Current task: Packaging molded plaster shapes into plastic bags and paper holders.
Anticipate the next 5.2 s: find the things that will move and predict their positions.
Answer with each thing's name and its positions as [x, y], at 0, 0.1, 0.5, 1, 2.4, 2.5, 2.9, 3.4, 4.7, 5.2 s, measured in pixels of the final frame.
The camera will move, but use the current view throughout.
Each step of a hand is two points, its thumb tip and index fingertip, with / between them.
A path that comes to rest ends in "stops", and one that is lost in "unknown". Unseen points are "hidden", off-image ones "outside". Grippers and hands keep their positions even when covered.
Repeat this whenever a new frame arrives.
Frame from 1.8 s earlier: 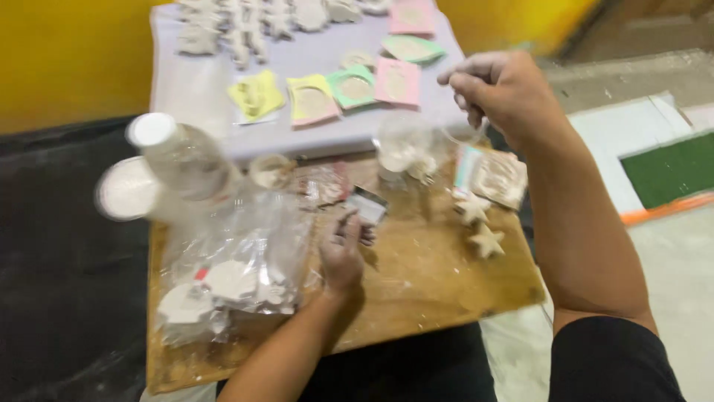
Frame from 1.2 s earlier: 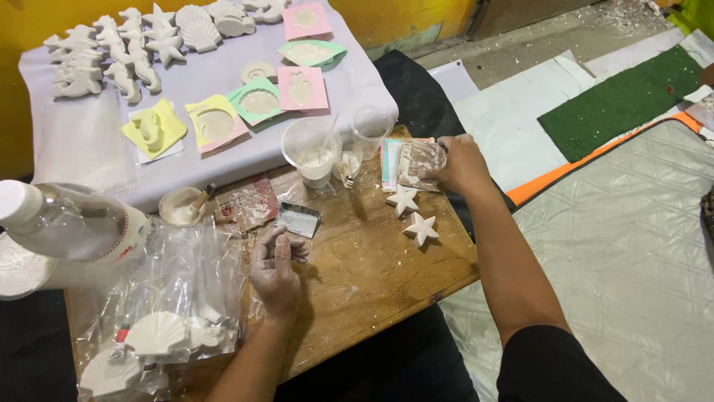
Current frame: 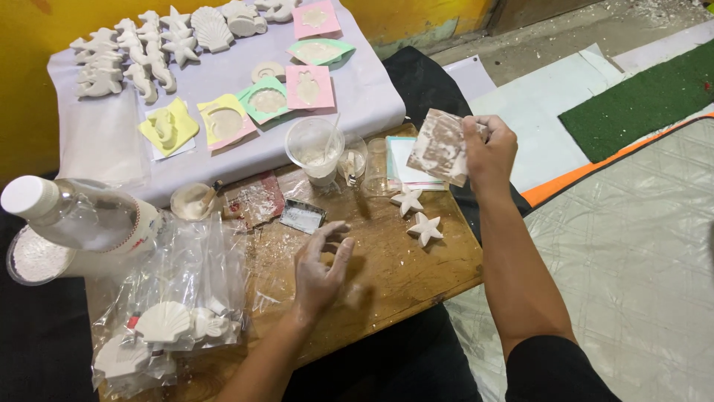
plaster-stained brown cardboard square: [442, 146] [430, 167] [349, 233] [348, 236] [284, 206] [283, 207] [288, 207] [292, 216] [298, 212] [303, 213]
pink lobster mold: [309, 87] [309, 87] [309, 87] [309, 87] [310, 86] [311, 88] [321, 76] [351, 59] [303, 202] [306, 210]
left hand: [351, 243]/[346, 225] [360, 238]/[354, 217] [333, 228]/[340, 230] [329, 227]/[335, 236] [262, 230]/[267, 228] [261, 221]/[266, 220] [266, 229]/[271, 228] [263, 225]/[277, 210] [306, 244]/[321, 226] [307, 249]/[316, 234]
right hand: [461, 125]/[461, 123] [442, 135]/[436, 135] [393, 185]/[398, 159] [402, 130]/[399, 127] [329, 90]/[335, 94] [328, 92]/[335, 96] [332, 69]/[332, 72] [379, 57]/[357, 58] [330, 204]/[317, 201] [338, 205]/[329, 205]

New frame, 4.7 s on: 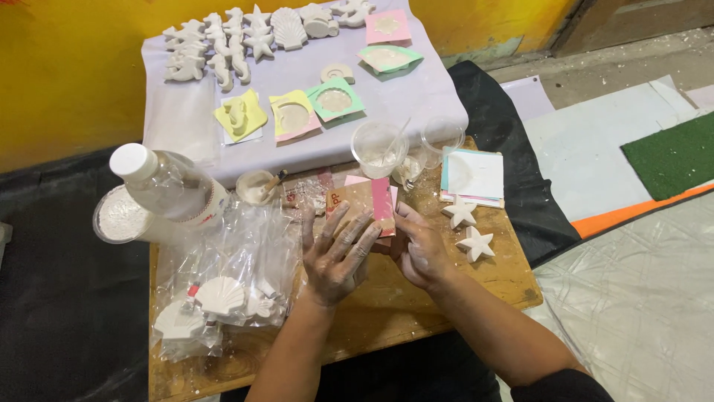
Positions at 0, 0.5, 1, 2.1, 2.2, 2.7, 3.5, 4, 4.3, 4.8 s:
plaster-stained brown cardboard square: [360, 210] [362, 212] [364, 216] [368, 227] [368, 229] [372, 228] [372, 228] [371, 232] [381, 225] [376, 226]
pink lobster mold: [366, 201] [364, 209] hidden hidden hidden hidden hidden hidden [377, 212] [379, 220]
left hand: [367, 242]/[383, 227] [366, 248]/[378, 234] [392, 256]/[383, 232] [354, 214]/[354, 221] [352, 214]/[351, 223] [362, 219]/[355, 224] [363, 224]/[354, 232] [361, 227]/[351, 233] [355, 228]/[360, 226] [357, 232]/[358, 230]
right hand: [390, 207]/[376, 202] [393, 209]/[383, 208] [395, 205]/[381, 205] [381, 218]/[384, 224] [382, 216]/[385, 225] [382, 221]/[388, 223] [386, 222]/[394, 225] [388, 230]/[391, 225] [395, 222]/[397, 215] [407, 231]/[399, 230]

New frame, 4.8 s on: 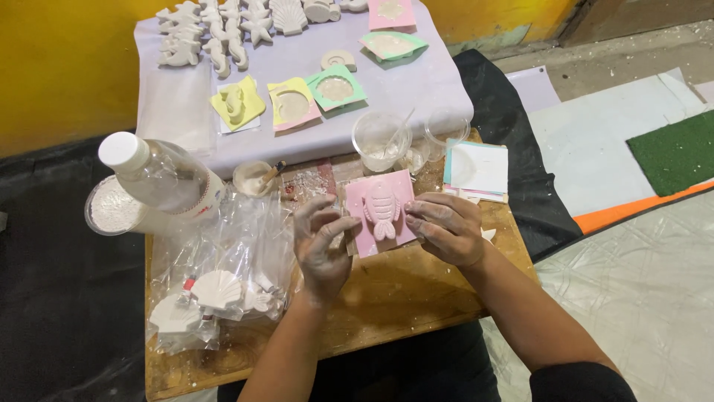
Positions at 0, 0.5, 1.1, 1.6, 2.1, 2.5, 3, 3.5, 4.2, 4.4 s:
plaster-stained brown cardboard square: [377, 217] [375, 210] [373, 210] [375, 212] [387, 105] [287, 27] [285, 49] [286, 62] [278, 65] [278, 65]
pink lobster mold: [380, 211] [377, 206] [374, 206] [376, 208] [392, 98] [291, 18] [285, 41] [286, 55] [282, 61] [282, 61]
left hand: [358, 223]/[359, 221] [358, 222]/[350, 202] [369, 224]/[358, 203] [363, 223]/[360, 209] [375, 230]/[371, 215] [385, 231]/[384, 216] [389, 241]/[371, 247] [397, 255]/[382, 247] [394, 242]/[386, 224] [389, 235]/[386, 224]
right hand: [409, 223]/[401, 221] [407, 214]/[399, 215] [421, 201]/[415, 189] [392, 211]/[393, 215] [407, 101]/[419, 113] [299, 26]/[322, 33] [295, 43]/[308, 50] [291, 62]/[311, 59] [318, 28]/[320, 14] [344, 5]/[343, 6]

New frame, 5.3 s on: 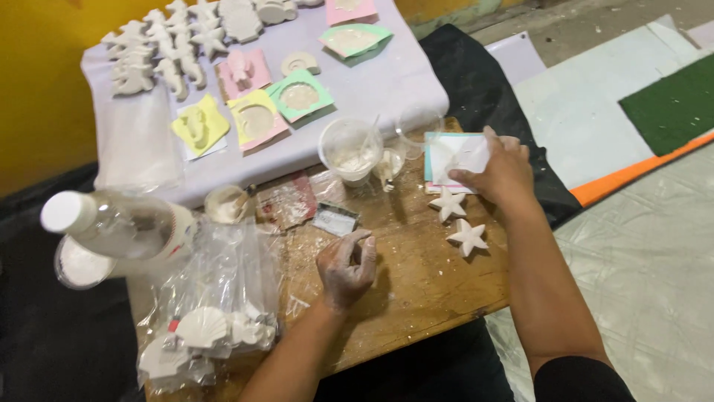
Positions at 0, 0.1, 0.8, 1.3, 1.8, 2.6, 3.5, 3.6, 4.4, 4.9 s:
white paper square: [460, 161] [460, 161] [457, 158] [464, 159] [387, 219] [302, 214] [305, 213] [304, 212] [297, 218] [281, 216]
yellow and pink shell mold: [258, 119] [258, 119] [258, 119] [258, 119] [258, 119] [258, 119] [242, 117] [233, 114] [282, 169] [290, 189]
left hand: [371, 240]/[371, 234] [369, 240]/[370, 233] [371, 241]/[368, 235] [373, 243]/[369, 235] [330, 264]/[354, 227] [293, 239]/[299, 226] [294, 236]/[302, 221] [292, 236]/[297, 223] [290, 243]/[298, 228] [306, 246]/[296, 242]
right hand: [455, 174]/[487, 132] [450, 176]/[483, 134] [450, 175]/[474, 145] [456, 172]/[468, 145] [384, 240]/[385, 177] [265, 87]/[264, 89] [228, 93]/[246, 98] [222, 83]/[239, 94] [306, 130]/[304, 145] [316, 176]/[315, 183]

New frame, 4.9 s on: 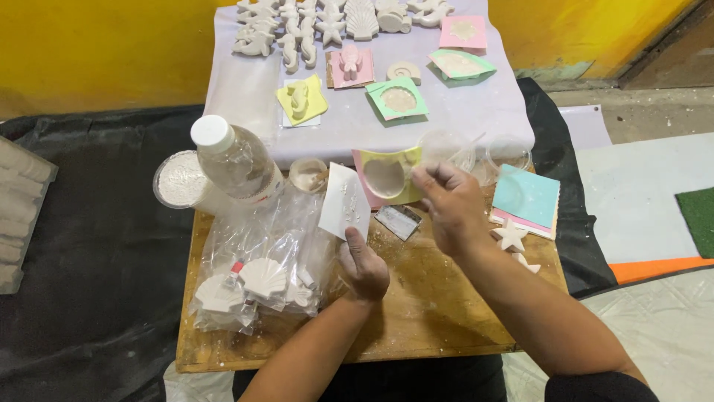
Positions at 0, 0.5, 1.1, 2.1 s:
white paper square: [345, 203] [359, 208] stops
yellow and pink shell mold: [387, 176] [371, 195] [368, 198] [362, 205]
left hand: [360, 237]/[354, 231] [367, 211]/[378, 208] [330, 226]/[364, 196] [353, 213]/[361, 204]
right hand: [417, 171]/[411, 178] [382, 202]/[379, 202] [362, 231]/[365, 229] [363, 195]/[364, 189]

